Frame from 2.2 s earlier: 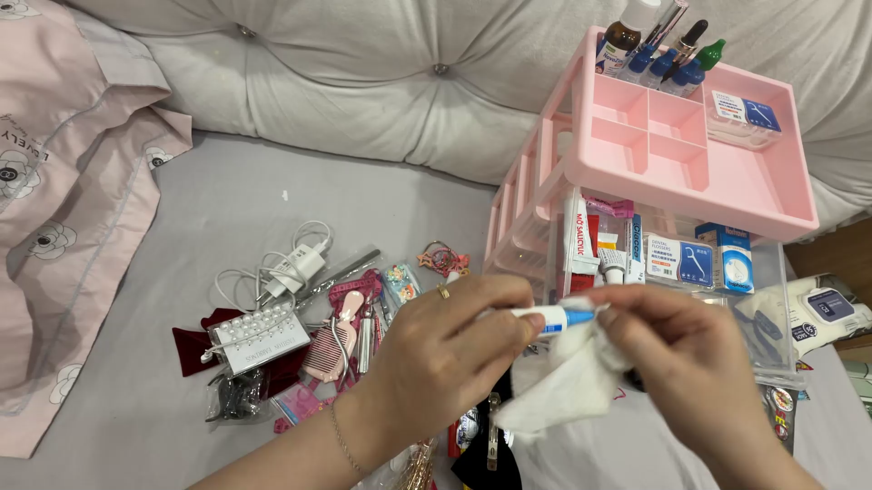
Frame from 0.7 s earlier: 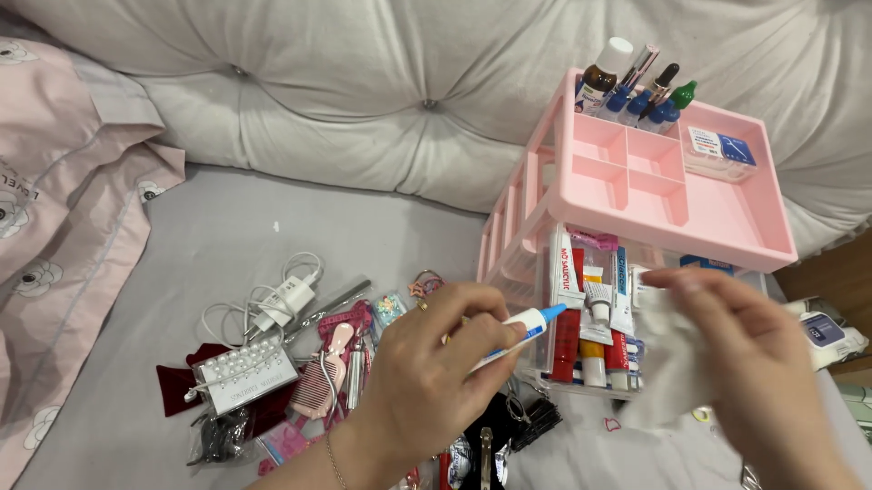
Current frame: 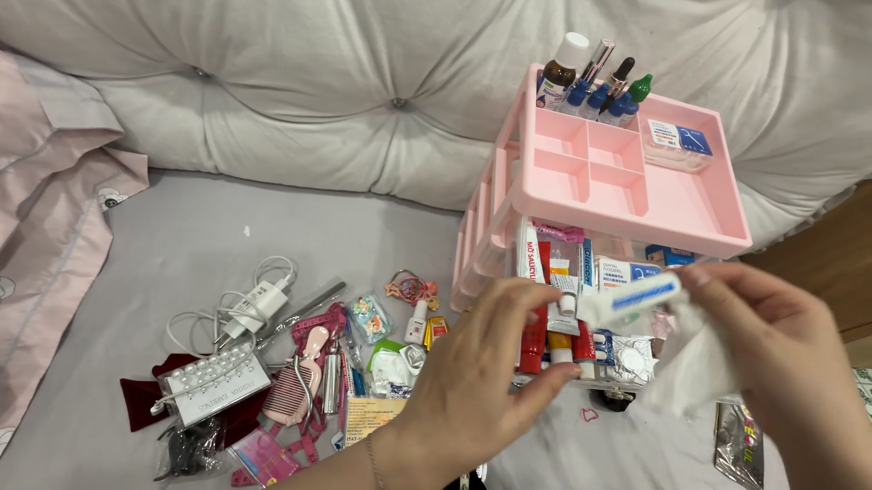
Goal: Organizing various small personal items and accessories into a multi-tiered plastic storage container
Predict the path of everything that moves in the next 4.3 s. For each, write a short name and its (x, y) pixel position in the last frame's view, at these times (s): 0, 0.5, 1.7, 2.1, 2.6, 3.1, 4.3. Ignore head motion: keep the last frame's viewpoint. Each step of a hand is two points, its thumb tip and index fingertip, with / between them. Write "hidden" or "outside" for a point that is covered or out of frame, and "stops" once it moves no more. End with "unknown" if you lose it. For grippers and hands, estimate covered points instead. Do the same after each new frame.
white ointment tube with blue cap: (632, 298) (583, 241) (567, 226) stops
white wet wipe: (688, 361) (623, 299) (486, 476) (471, 459) (480, 468) (519, 458) (574, 460)
left hand: (575, 364)/(555, 293) (543, 367)/(532, 314) (354, 310)/(362, 302) (332, 363)/(358, 351) (354, 326)/(354, 321) (355, 337)/(373, 330) (406, 357)/(404, 354)
right hand: (691, 276)/(677, 279) (628, 243)/(621, 253) (438, 453)/(416, 440) (431, 426)/(412, 412) (439, 430)/(425, 423) (473, 419)/(455, 408) (523, 406)/(497, 396)

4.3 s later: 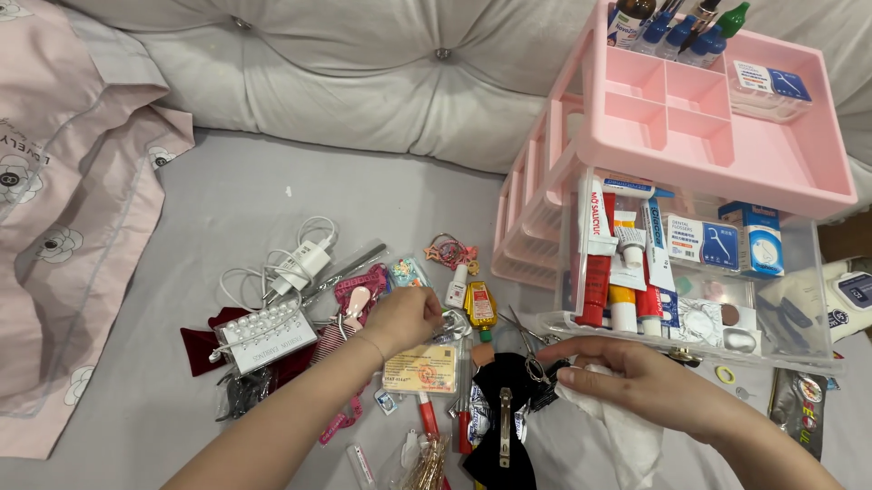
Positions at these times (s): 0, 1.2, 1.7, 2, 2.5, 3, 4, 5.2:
white wet wipe: (616, 429) (648, 444) (529, 410) (548, 408) (548, 388) (550, 386) (642, 350) (775, 336)
silver foil medicine strip: (480, 412) (480, 412) (480, 412) (492, 395) (473, 349) (499, 305) (561, 262) (707, 291)
black velvet bow hair clip: (504, 422) (504, 422) (504, 422) (523, 403) (520, 365) stops
left hand: (440, 322)/(437, 318) (463, 312)/(489, 297) (446, 326)/(460, 300) (491, 393)/(473, 394) (449, 342)/(429, 338) (489, 298)/(453, 298) (546, 239)/(551, 247) (658, 329)/(680, 293)
right hand: (562, 373)/(534, 362) (574, 387)/(548, 369) (493, 410)/(522, 367) (524, 381)/(536, 362) (512, 381)/(509, 369) (517, 370)/(508, 307) (593, 297)/(585, 274) (733, 277)/(723, 274)

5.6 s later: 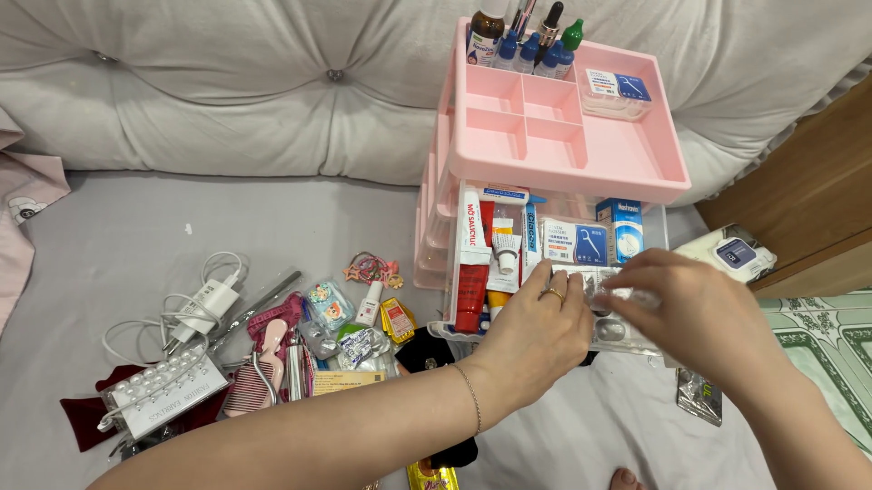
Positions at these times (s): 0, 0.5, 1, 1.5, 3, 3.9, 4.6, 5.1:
white wet wipe: (643, 302) (653, 317) (663, 334) (539, 450) (443, 390) (434, 387) (630, 433) (706, 410)
black velvet bow hair clip: (432, 374) (432, 374) (432, 374) (432, 374) (403, 347) (389, 352) (387, 381) (387, 381)
burgundy velvet bow hair clip: (129, 408) (129, 408) (129, 408) (129, 408) (129, 408) (172, 376) (230, 395) (230, 395)
white card of pearl earrings: (168, 389) (168, 389) (168, 389) (168, 389) (165, 411) (151, 355) (194, 383) (194, 383)
clear plastic drawer with gold knob: (556, 265) (556, 265) (556, 265) (556, 265) (556, 265) (556, 265) (561, 285) (571, 264)
white charger with cable: (206, 308) (206, 308) (206, 308) (206, 308) (209, 308) (160, 307) stops
left hand: (561, 337)/(584, 299) (569, 355)/(580, 278) (558, 365)/(577, 285) (458, 353)/(427, 329) (237, 413)/(215, 313) (181, 353)/(190, 304) (477, 364)/(438, 330) (488, 303)/(450, 293)
right hand: (601, 302)/(610, 295) (606, 300)/(605, 284) (611, 313)/(610, 289) outside/(496, 457) (422, 403)/(412, 360) (417, 412)/(398, 359) (578, 395)/(618, 424) (640, 323)/(658, 363)

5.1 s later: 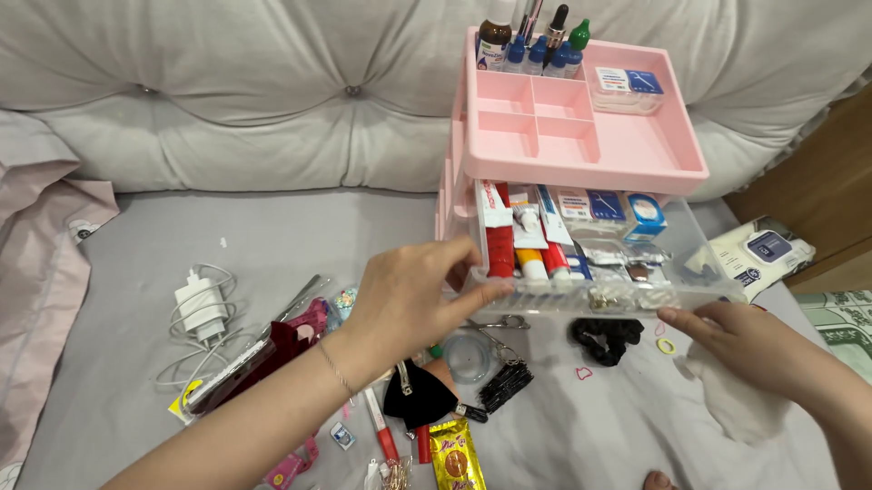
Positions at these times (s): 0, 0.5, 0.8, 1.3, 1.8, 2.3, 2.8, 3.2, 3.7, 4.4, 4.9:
white wet wipe: (736, 395) (685, 320) (672, 297) (668, 317) (559, 303) (581, 325) (586, 398) (591, 385) (424, 453) (418, 437) (450, 437)
clear plastic drawer with gold knob: (589, 252) (579, 220) (579, 208) (578, 198) stops
clear plastic drawer with gold knob: hidden (551, 233) (551, 233) (551, 233) (565, 235) (567, 257) (576, 291) (572, 303) (532, 291) stops
small blue decorated case: (346, 301) (346, 301) (346, 301) (346, 301) (346, 301) (346, 301) (346, 301) (346, 301) (346, 301) (357, 316) (327, 278)
left hand: (506, 288)/(470, 281) (510, 220)/(455, 196) (505, 191)/(461, 169) (489, 207)/(456, 183) (443, 320)/(427, 293) (425, 329)/(410, 307) (460, 351)/(452, 328) (467, 368)/(458, 337) (324, 303)/(330, 294) (358, 341)/(352, 299) (340, 301)/(316, 270)
right hand: (663, 310)/(685, 350) (649, 244)/(661, 272) (641, 224)/(658, 233) (628, 242)/(670, 246) (541, 242)/(544, 256) (556, 280)/(565, 305) (560, 351)/(576, 382) (557, 358)/(575, 401) (393, 460)/(392, 456) (403, 438)/(394, 406) (443, 417)/(401, 414)

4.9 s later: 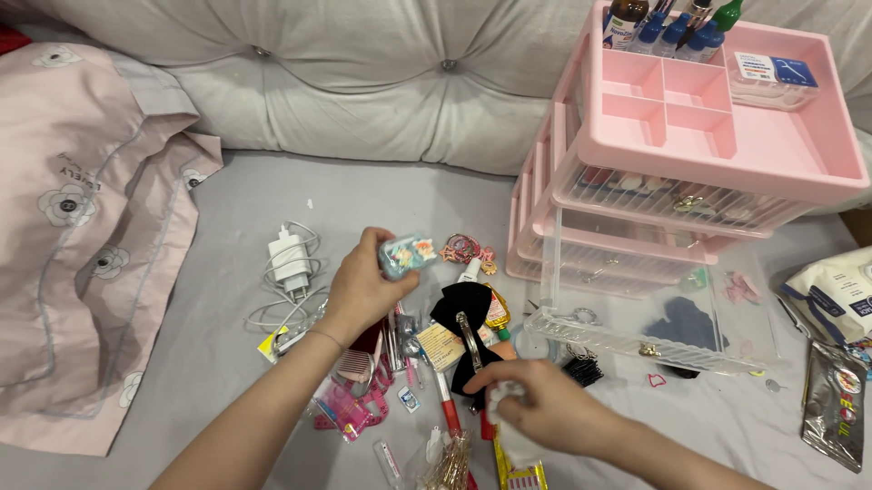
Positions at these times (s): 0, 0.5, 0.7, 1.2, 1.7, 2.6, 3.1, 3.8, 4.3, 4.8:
white wet wipe: (515, 425) (678, 359) (710, 333) (654, 293) (607, 266) (596, 405) (603, 399) (604, 401) (594, 406) (599, 379)
white card of pearl earrings: (302, 333) (302, 333) (302, 333) (302, 333) (302, 333) (322, 325) (297, 304) (322, 288) (346, 256) (529, 295)
small blue decorated case: (407, 253) (587, 277) (621, 267) (606, 245) (578, 226) (584, 231) stops
left hand: (416, 277)/(395, 244) (588, 322)/(574, 252) (612, 321)/(592, 228) (576, 317)/(583, 282) (558, 314)/(569, 291) (336, 317)/(344, 305) (312, 286)/(306, 270) (314, 242)/(325, 244) (337, 222)/(335, 214) (525, 334)/(558, 351)
right hand: (510, 404)/(467, 394) (625, 286)/(618, 258) (660, 270)/(661, 254) (626, 240)/(623, 250) (591, 222)/(608, 230) (526, 354)/(502, 358) (540, 344)/(520, 349) (539, 347)/(518, 351) (530, 341)/(509, 359) (562, 292)/(550, 286)

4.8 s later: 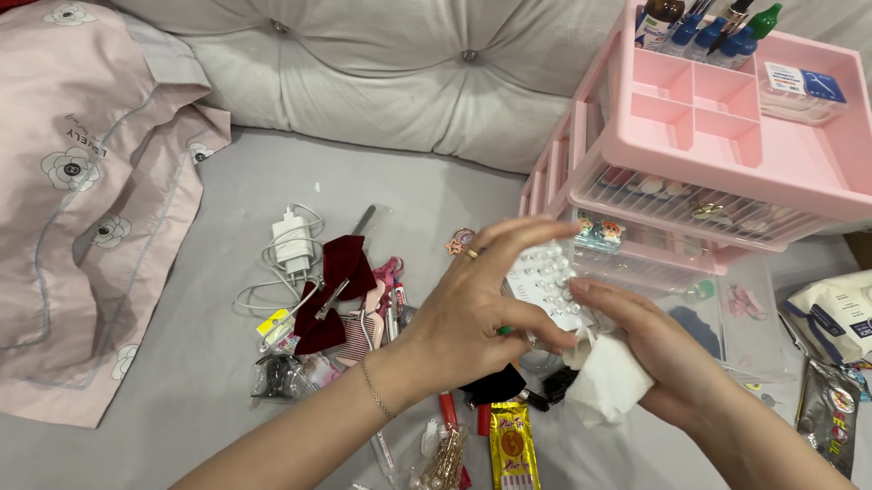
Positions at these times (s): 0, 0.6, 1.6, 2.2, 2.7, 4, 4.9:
white wet wipe: (606, 378) (679, 371) (680, 324) (650, 352) (631, 372) (631, 379) (760, 349)
white card of pearl earrings: (548, 289) (584, 313) (592, 297) stops
long pink packet with yellow end: (311, 365) (311, 365) (311, 365) (311, 365) (315, 373) (562, 303) (697, 286)
left hand: (539, 328)/(573, 345) (539, 297)/(532, 273) (503, 276)/(502, 261) (321, 307)/(316, 293) (324, 336)/(334, 345) (544, 273)/(517, 260) (589, 337)/(566, 319)
right hand: (575, 289)/(561, 283) (625, 313)/(618, 294) (608, 286)/(618, 281) (585, 309)/(570, 296) (559, 327)/(550, 326) (579, 314)/(571, 292) (709, 308)/(724, 295)

